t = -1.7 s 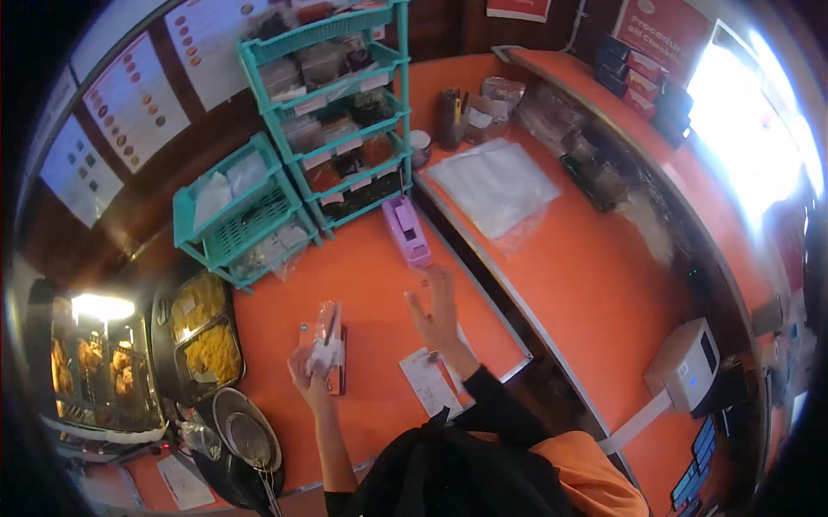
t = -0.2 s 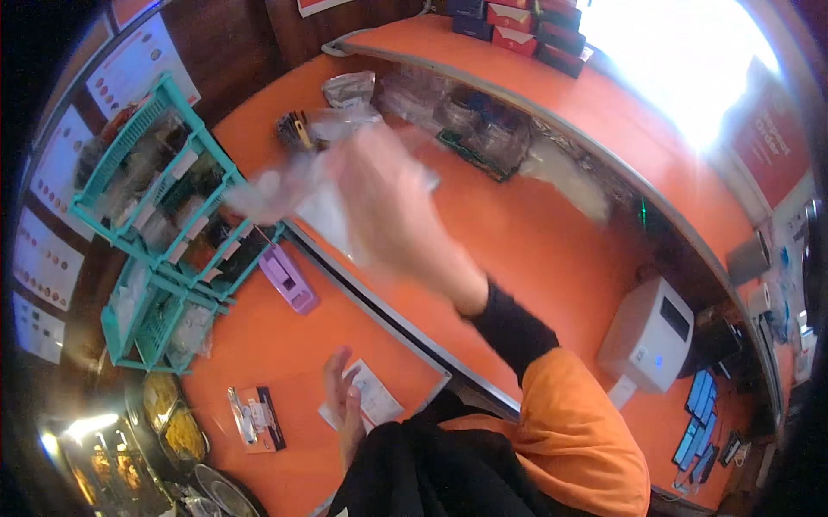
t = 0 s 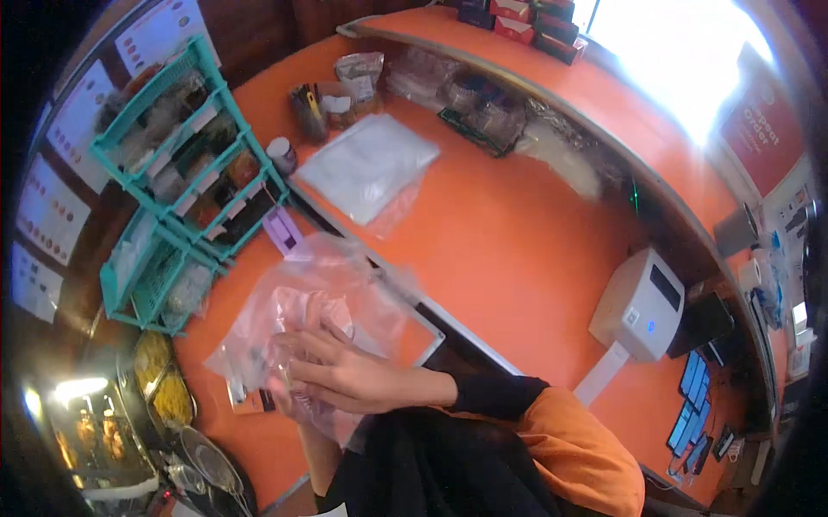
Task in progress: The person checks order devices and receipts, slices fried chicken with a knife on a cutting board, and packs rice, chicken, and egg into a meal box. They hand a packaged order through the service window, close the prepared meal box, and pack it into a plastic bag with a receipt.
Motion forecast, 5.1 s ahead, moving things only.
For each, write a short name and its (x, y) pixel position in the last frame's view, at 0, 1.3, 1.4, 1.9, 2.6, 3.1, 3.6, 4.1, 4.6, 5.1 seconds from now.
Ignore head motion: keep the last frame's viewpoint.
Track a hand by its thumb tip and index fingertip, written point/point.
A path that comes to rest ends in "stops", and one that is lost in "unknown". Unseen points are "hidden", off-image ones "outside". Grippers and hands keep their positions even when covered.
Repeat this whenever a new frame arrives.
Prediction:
clear plastic carry bag: (314, 330) (297, 513) (305, 511) (285, 467) (345, 411) (290, 401) (289, 370) (274, 329) (303, 323) (281, 318)
left hand: (259, 387)/(288, 329) (235, 512)/(242, 482) (234, 512)/(241, 481) (220, 484)/(232, 460) (308, 401)/(297, 397) (253, 395)/(238, 388) (248, 358)/(266, 378) (265, 343)/(287, 359) (268, 369)/(270, 377) (263, 375)/(238, 360)
right hand: (308, 374)/(298, 356) (359, 460)/(350, 461) (369, 471)/(362, 475) (358, 422)/(353, 419) (323, 385)/(324, 375) (270, 404)/(255, 384) (281, 349)/(298, 355) (309, 283)/(295, 314) (332, 276)/(328, 267) (321, 255)/(330, 253)

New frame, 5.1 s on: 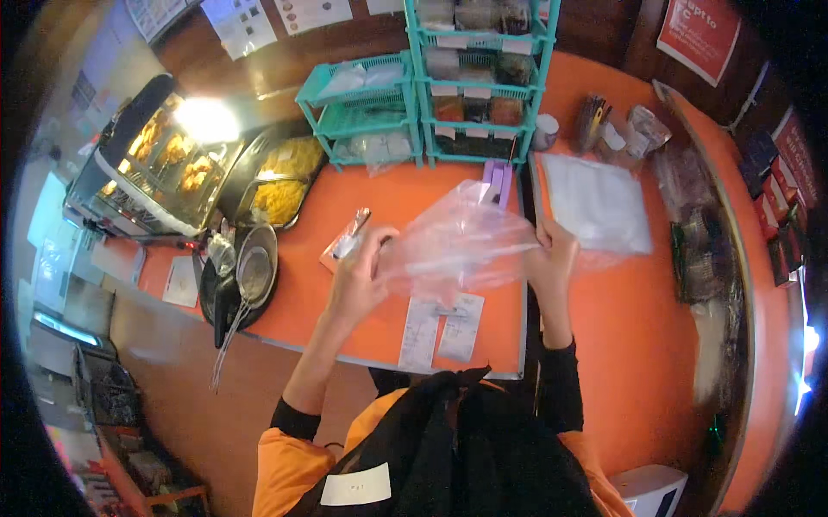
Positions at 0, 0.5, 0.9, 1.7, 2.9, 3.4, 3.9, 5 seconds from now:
orange and blue meal box with cutlery packet: (347, 246) (347, 246) (347, 246) (347, 246) (347, 246) (340, 252) (297, 281) (353, 302)
clear plastic carry bag: (458, 246) (462, 213) (410, 218) (371, 256) (378, 317) (393, 325) (396, 304) (362, 306)
left hand: (395, 266)/(390, 236) (342, 224)/(350, 206) (320, 222)/(316, 215) (330, 256)/(310, 238) (336, 336)/(331, 317) (358, 353)/(344, 335) (361, 342)/(347, 320) (341, 331)/(330, 282)
right hand: (530, 238)/(539, 244) (591, 224)/(591, 217) (523, 208)/(522, 206) (433, 242)/(428, 207) (424, 309)/(426, 289) (364, 249)/(326, 244) (334, 306)/(304, 259) (376, 301)/(370, 263)

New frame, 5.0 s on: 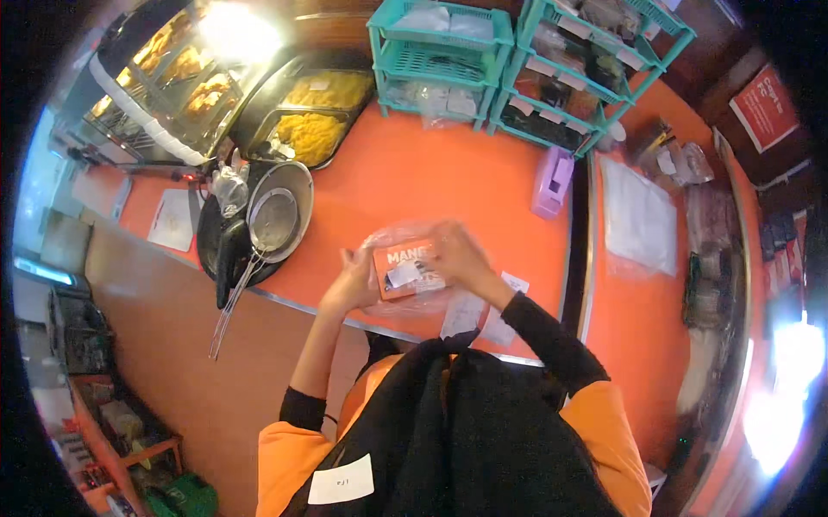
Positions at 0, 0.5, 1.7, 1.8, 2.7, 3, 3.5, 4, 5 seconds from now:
orange and blue meal box with cutlery packet: (408, 269) (451, 282) (469, 272) (433, 268) (422, 263) (399, 245) (441, 259) (416, 251) (413, 262)
clear plastic carry bag: (408, 271) (418, 269) (428, 260) (420, 265) (376, 253) (380, 216) (414, 249) (416, 227) (433, 232)
left hand: (377, 296)/(373, 240) (330, 240)/(318, 232) (365, 237)/(357, 240) (399, 288)/(384, 256) (399, 262)/(392, 231) (379, 223)/(371, 198) (379, 231)/(382, 216) (409, 237)/(405, 230) (418, 236)/(410, 226)
right hand: (424, 268)/(423, 225) (448, 211)/(452, 222) (404, 274)/(435, 217) (396, 270)/(400, 237) (372, 254)/(365, 222) (419, 273)/(414, 243) (462, 227)/(438, 223) (604, 138)/(606, 136) (424, 245)/(432, 242)

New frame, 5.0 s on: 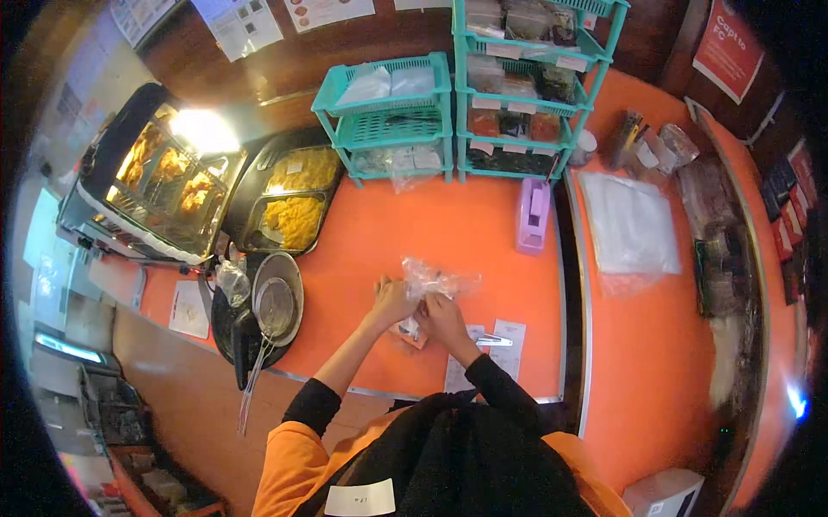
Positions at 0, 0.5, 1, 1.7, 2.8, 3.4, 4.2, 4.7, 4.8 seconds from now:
orange and blue meal box with cutlery packet: (413, 326) (413, 322) (429, 311) (417, 311) (410, 327) (410, 309) stops
clear plastic carry bag: (424, 295) (411, 293) (419, 296) (407, 293) (405, 308) (399, 297) stops
left hand: (415, 297)/(406, 289) (412, 294)/(407, 289) (416, 297)/(414, 289) (399, 291)/(397, 275) (409, 312)/(405, 301) (544, 357)/(554, 342) (614, 512)/(615, 511) outside/(614, 512) (609, 505)/(620, 494)
right hand: (419, 308)/(426, 304) (420, 306)/(421, 299) (429, 294)/(430, 289) (414, 298)/(420, 296) (413, 321)/(415, 315) outside (621, 515)/(623, 514) outside (612, 506)/(623, 506)

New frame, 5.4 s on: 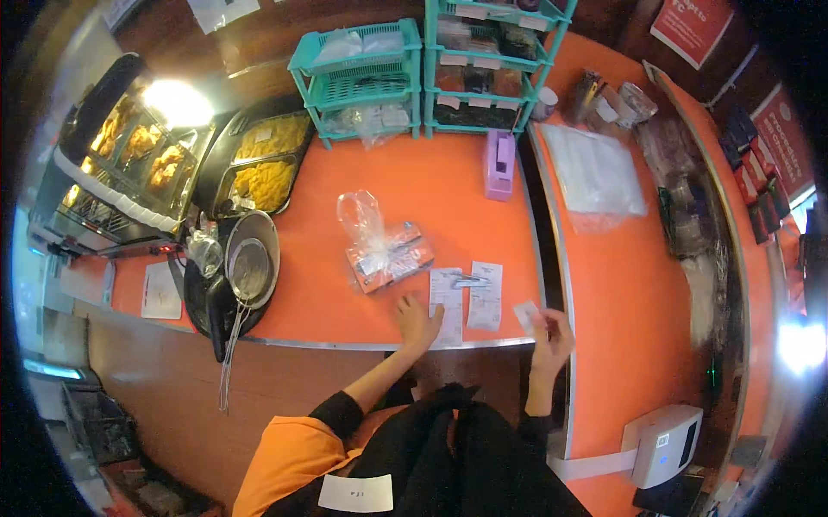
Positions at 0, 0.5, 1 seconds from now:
long paper receipt: (446, 306) (429, 298) (434, 283)
small white sticker label: (528, 315) (445, 269) (429, 257)
left hand: (441, 307)/(428, 295) (427, 300)/(426, 290) (430, 283)/(420, 266)
right hand: (538, 316)/(542, 315) (442, 267)/(445, 263) (425, 257)/(426, 247)

